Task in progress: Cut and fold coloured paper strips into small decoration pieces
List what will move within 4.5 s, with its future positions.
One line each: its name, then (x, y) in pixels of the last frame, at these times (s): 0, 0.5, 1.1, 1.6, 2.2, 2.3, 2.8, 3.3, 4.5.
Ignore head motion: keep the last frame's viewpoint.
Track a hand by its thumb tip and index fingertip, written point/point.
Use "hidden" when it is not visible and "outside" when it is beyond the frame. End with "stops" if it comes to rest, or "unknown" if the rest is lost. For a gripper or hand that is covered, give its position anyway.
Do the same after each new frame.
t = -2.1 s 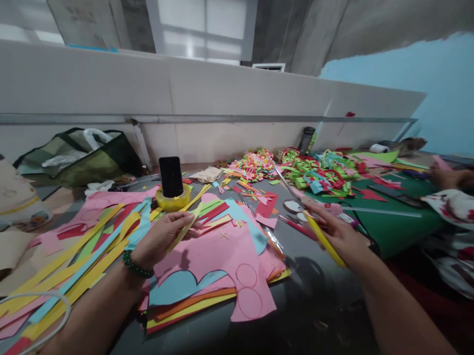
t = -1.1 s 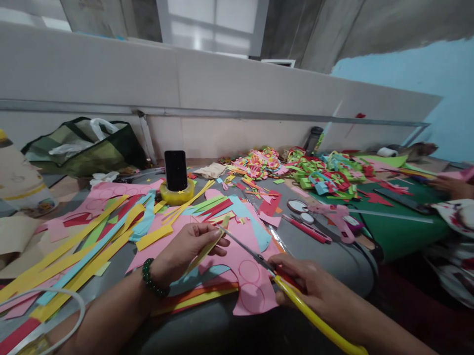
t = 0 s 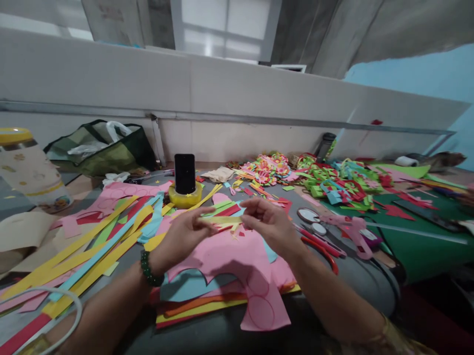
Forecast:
scissors with yellow and red handles: (296, 231) (296, 231) (296, 231) (296, 231) (296, 231) (296, 231) (290, 236) hidden (285, 275)
pale yellow paper strip: (224, 220) (220, 224) (219, 231) (217, 227) (216, 223) (218, 227) (216, 226) stops
left hand: (220, 230)/(217, 206) (216, 215)/(220, 222) (218, 219)/(219, 227) (220, 225)/(219, 232) (224, 229)/(223, 236) (224, 229)/(223, 236) (222, 225)/(218, 231) (223, 225)/(218, 231) (224, 226)/(221, 232)
right hand: (239, 218)/(238, 211) (228, 226)/(230, 218) (223, 235)/(223, 226) (219, 234)/(220, 241) (226, 234)/(227, 245) (238, 232)/(236, 239) (301, 246)/(299, 227) unknown

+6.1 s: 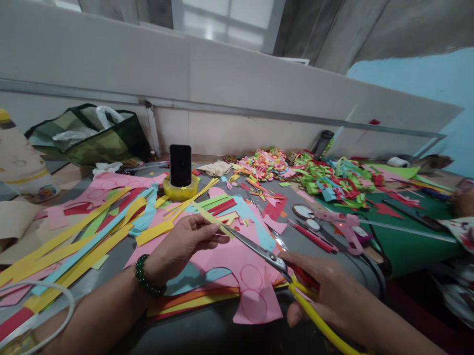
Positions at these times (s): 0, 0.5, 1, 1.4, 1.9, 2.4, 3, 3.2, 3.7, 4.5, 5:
pale yellow paper strip: (212, 219) (212, 219) (211, 219) (212, 220) (212, 222) (216, 226) (218, 226) (218, 226) (217, 227) (219, 229) (219, 232)
left hand: (223, 223)/(219, 230) (223, 225)/(219, 230) (226, 225)/(220, 231) (225, 226)/(220, 233) (226, 227)/(221, 234) (222, 226)/(223, 234) (221, 224)/(221, 231) (222, 225)/(223, 231) (223, 227)/(225, 233) (225, 231)/(227, 236) (225, 233)/(226, 239)
right hand: (283, 315)/(275, 260) (282, 324)/(273, 257) (279, 314)/(272, 264) (278, 312)/(271, 259) (286, 286)/(271, 259) (285, 296)/(272, 255) (289, 292)/(276, 254) (287, 297)/(277, 254) (284, 297)/(276, 254) (289, 291)/(280, 258) (288, 285)/(275, 256)

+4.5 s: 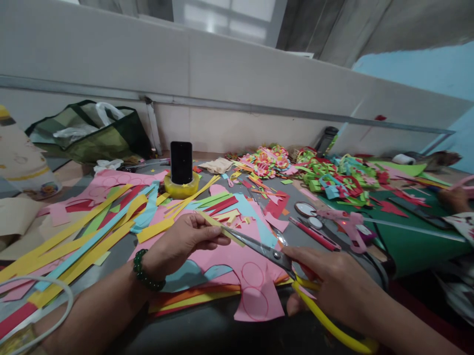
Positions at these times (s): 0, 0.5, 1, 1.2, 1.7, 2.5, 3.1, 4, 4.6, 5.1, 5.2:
scissors with yellow and red handles: (288, 265) (286, 266) (283, 263) (283, 263) (279, 263) (273, 262) (271, 261) (287, 217) stops
pale yellow paper strip: (220, 227) (220, 230) (221, 232) (222, 232) (226, 238) (230, 243) (234, 251) (217, 220) (211, 215) (220, 229) (220, 230)
left hand: (226, 229)/(228, 234) (227, 231)/(227, 237) (227, 233)/(229, 241) (228, 234)/(229, 243) (230, 238)/(232, 245) (232, 241)/(233, 247) (233, 248)/(236, 254) (217, 214)/(216, 223) (203, 198)/(207, 203) (224, 225)/(223, 242) (224, 230)/(224, 243)
right hand: (291, 289)/(282, 256) (290, 283)/(277, 255) (285, 283)/(277, 256) (282, 285)/(276, 257) (279, 284)/(273, 257) (270, 283)/(267, 257) (265, 290)/(264, 252) (289, 223)/(291, 215) (225, 230)/(231, 233) (227, 227)/(224, 228) (224, 230)/(222, 225)

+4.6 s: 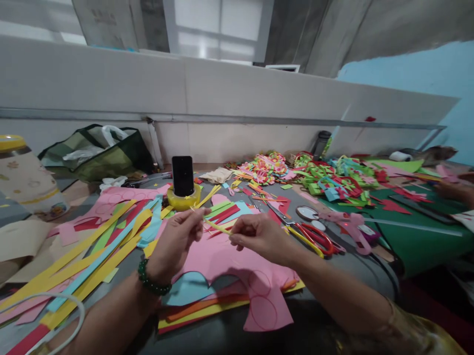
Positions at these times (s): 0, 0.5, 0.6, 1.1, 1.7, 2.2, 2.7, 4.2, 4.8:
pale yellow paper strip: (214, 225) (223, 239) (223, 240) (220, 238) (228, 221) (239, 187) (236, 191) (224, 221) (224, 221)
green paper strip: (218, 210) (218, 210) (218, 210) (218, 210) (218, 210) (218, 210) hidden (227, 246) (218, 244)
pink hot glue gun: (349, 225) (349, 225) (349, 225) (349, 225) (349, 225) (349, 225) (349, 225) (351, 228) (320, 225)
left hand: (205, 210)/(209, 213) (226, 234)/(227, 251) (227, 239)/(228, 252) (225, 231)/(225, 245) (200, 217)/(198, 220) (183, 211)/(182, 215) unknown
right hand: (228, 239)/(234, 242) (230, 236)/(227, 237) (227, 239)/(225, 235) (230, 231)/(225, 225) (242, 215)/(240, 213) (259, 186)/(259, 190) (259, 187)/(257, 191) (359, 231)/(376, 238) (305, 231)/(314, 249)

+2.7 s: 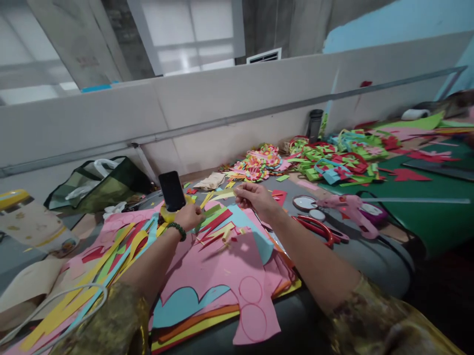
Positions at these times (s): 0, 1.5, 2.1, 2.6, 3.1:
pale yellow paper strip: (224, 195) (216, 228) stops
pink hot glue gun: (350, 208) (349, 212) (298, 218) (227, 253) (232, 238)
right hand: (234, 190)/(236, 194) (354, 215)/(377, 218) (282, 228)/(297, 245) (224, 267)/(248, 278) (228, 248)/(247, 260)

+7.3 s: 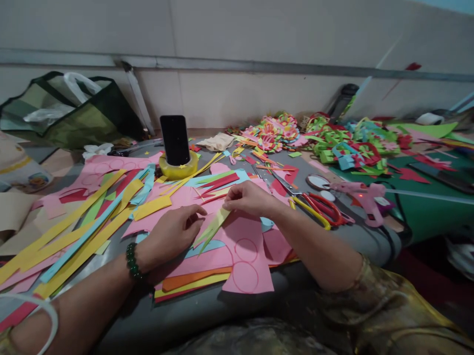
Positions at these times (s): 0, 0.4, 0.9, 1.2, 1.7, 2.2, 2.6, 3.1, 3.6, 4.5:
pale yellow paper strip: (215, 225) (216, 224) (216, 224) (215, 225) (217, 223) (218, 220) (217, 221) (204, 208) (223, 209) (207, 198)
green paper strip: (210, 237) hidden hidden hidden hidden (214, 230) (219, 229) (212, 220) (249, 222) (215, 220)
thin red forked paper strip: (213, 197) (213, 197) (213, 197) (213, 197) (213, 197) (213, 197) (213, 197) (213, 197) (227, 181) (262, 139)
left hand: (203, 220)/(209, 218) (214, 237)/(219, 217) (214, 237)/(216, 229) (213, 238)/(215, 227) (213, 237)/(219, 230) (213, 238)/(217, 230) (211, 238)/(213, 223) (216, 206)/(217, 217) (239, 199)/(242, 207) (217, 193)/(218, 192)
right hand: (226, 206)/(229, 208) (229, 207)/(228, 208) (227, 208)/(227, 209) (226, 208)/(226, 208) (224, 208)/(227, 207) (230, 209)/(230, 199) (229, 213)/(223, 207) (240, 173)/(231, 169) (232, 195)/(227, 172) (298, 141)/(288, 137)

